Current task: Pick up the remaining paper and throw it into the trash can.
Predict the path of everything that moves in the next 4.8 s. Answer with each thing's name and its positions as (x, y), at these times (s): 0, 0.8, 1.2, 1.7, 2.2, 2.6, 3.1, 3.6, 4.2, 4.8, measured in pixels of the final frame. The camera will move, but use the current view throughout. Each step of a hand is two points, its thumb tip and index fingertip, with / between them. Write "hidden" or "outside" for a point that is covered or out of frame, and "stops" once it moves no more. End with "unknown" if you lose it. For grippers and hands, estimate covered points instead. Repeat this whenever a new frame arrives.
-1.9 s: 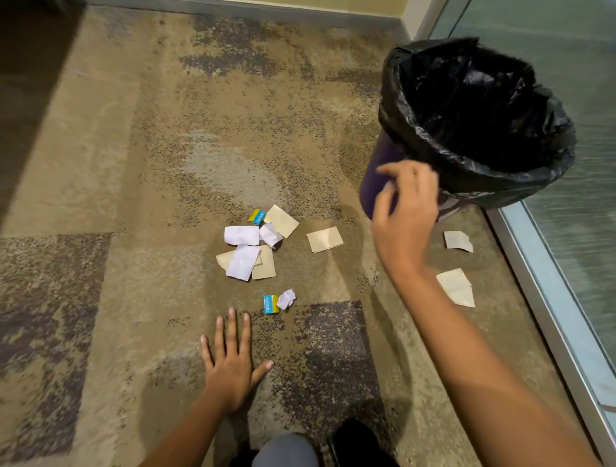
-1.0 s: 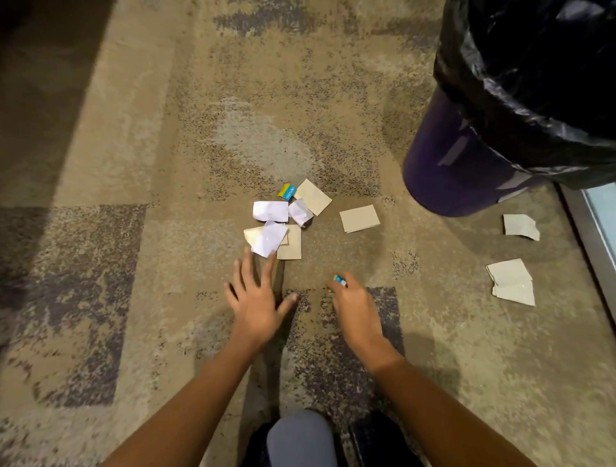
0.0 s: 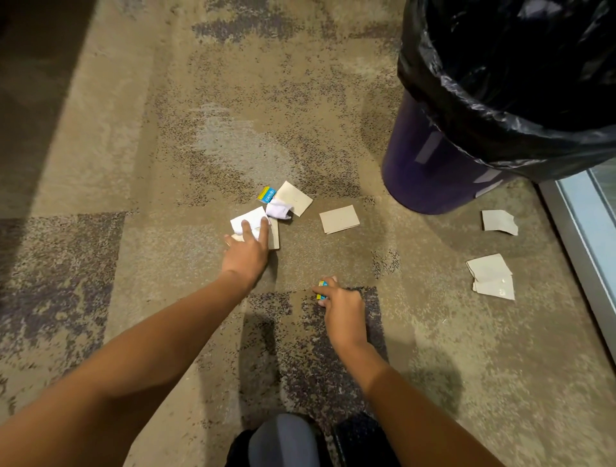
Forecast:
blue-yellow scrap with crumpled white paper: (321, 292) (389, 324) (403, 324) (594, 162) hidden hidden hidden hidden hidden hidden
stack of white and tan papers: (254, 228) (255, 234) (249, 231) (470, 85) (525, 110) hidden hidden hidden hidden hidden
blue-yellow paper scrap: (267, 195) (267, 195) (267, 195) (267, 195) (267, 195) (267, 195) (275, 194) (326, 210) (336, 218) hidden
cream paper card: (294, 197) (294, 197) (294, 197) (294, 197) (294, 197) (294, 197) (301, 201) (344, 219) (352, 234) (352, 216)
tan rectangular card: (339, 219) (339, 219) (339, 219) (339, 219) (339, 219) (339, 219) (339, 219) (353, 229) (355, 240) (348, 225)
tan rectangular card: hidden (385, 246) (385, 246) (385, 246) (385, 246) (385, 246) (385, 246) (355, 253) (373, 278) (375, 275)
folded cream paper: (492, 276) (492, 276) (492, 276) (492, 276) (492, 276) (492, 276) (434, 245) (380, 247) (387, 309) (387, 306)
left hand: (252, 255)/(261, 219) (271, 253)/(254, 222) (237, 241)/(234, 241) (455, 96)/(461, 98) (520, 24)/(504, 30) (329, 226)/(315, 212) (320, 224)/(294, 181) (348, 237)/(349, 215) (347, 244)/(350, 221) (334, 229)/(338, 221)
right hand: (332, 300)/(316, 283) (388, 323)/(384, 309) (404, 322)/(402, 308) (606, 174)/(605, 138) outside (485, 263)/(489, 247) (400, 247)/(425, 225) (358, 258)/(361, 241) (379, 288)/(388, 290) (376, 285)/(385, 284)

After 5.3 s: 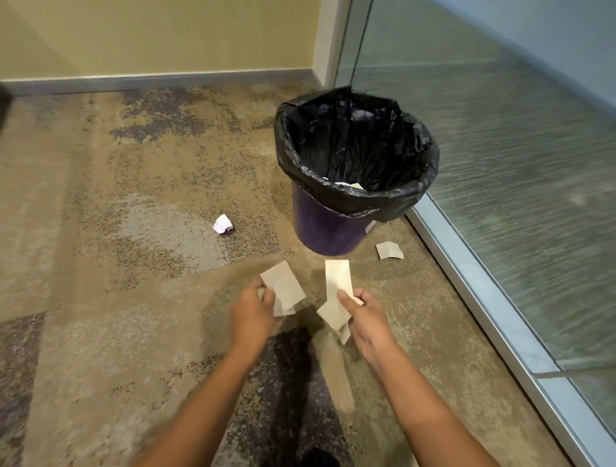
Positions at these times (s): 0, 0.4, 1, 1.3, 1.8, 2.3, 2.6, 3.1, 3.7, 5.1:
crumpled white paper: (223, 224) (223, 224) (223, 224) (223, 224) (227, 224) (229, 244) (231, 257) (248, 273) (341, 126) hidden
cream paper card: (283, 285) (329, 142) hidden hidden hidden hidden hidden hidden hidden hidden
tan rectangular card: (281, 305) (335, 166) hidden hidden hidden hidden hidden hidden hidden hidden
tan rectangular card: (338, 279) (405, 143) hidden hidden hidden hidden hidden hidden hidden hidden
folded cream paper: (336, 316) (391, 175) hidden hidden hidden hidden hidden hidden hidden hidden
small torn tan paper: (389, 250) (389, 250) (389, 250) (389, 250) (389, 251) (396, 264) (392, 279) (385, 293) (383, 142) hidden
left hand: (266, 286)/(274, 281) (318, 162)/(323, 151) (266, 201)/(275, 199) (241, 247)/(238, 245) (226, 238)/(223, 218) (221, 239)/(229, 220) (220, 264)/(226, 245) (252, 270)/(250, 256) (356, 122)/(335, 115) (273, 401)/(251, 347)
right hand: (339, 295)/(341, 294) (394, 162)/(399, 161) (396, 216)/(386, 205) (374, 261)/(373, 246) (374, 259)/(375, 245) (393, 278)/(392, 263) (393, 295)/(389, 283) (384, 301)/(379, 285) (392, 159)/(377, 134) (329, 401)/(358, 348)

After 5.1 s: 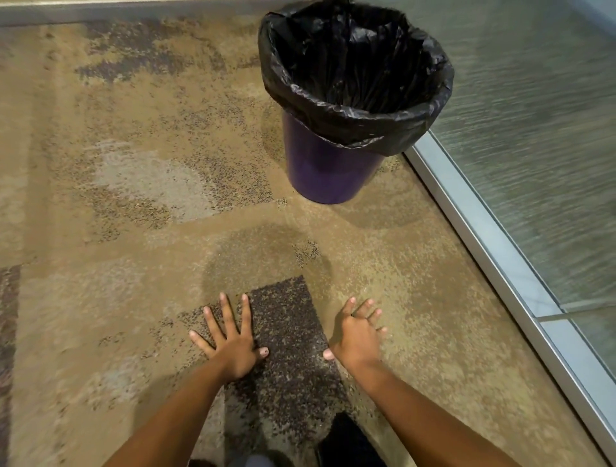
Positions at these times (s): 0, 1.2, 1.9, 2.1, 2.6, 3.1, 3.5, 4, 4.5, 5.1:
left hand: (269, 348)/(244, 296) (264, 434)/(237, 372) (255, 445)/(256, 447) outside unknown
right hand: (326, 347)/(356, 297) (326, 404)/(343, 349) (379, 440)/(368, 429) outside unknown

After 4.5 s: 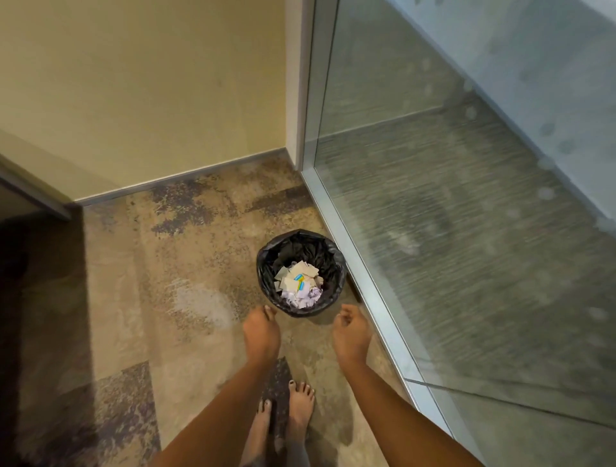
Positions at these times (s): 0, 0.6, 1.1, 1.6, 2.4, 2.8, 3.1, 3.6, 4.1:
purple trash can with black liner: (301, 273) (301, 273) (301, 276) (299, 279) (286, 205) (268, 168) (260, 149) (260, 152) (259, 155)
left hand: (264, 305)/(272, 312) (262, 281)/(263, 285) (270, 290)/(261, 290) (269, 297)/(261, 289) (235, 230)/(225, 221) (215, 182)/(206, 171) (212, 154)/(206, 147) (230, 158)/(222, 155) (235, 165)/(229, 161)
right hand: (343, 318)/(342, 309) (340, 288)/(346, 289) (328, 297)/(333, 299) (328, 303)/(332, 297) (327, 231)/(334, 226) (302, 189)/(309, 181) (286, 163)/(292, 155) (282, 161)/(288, 157) (279, 164)/(284, 162)

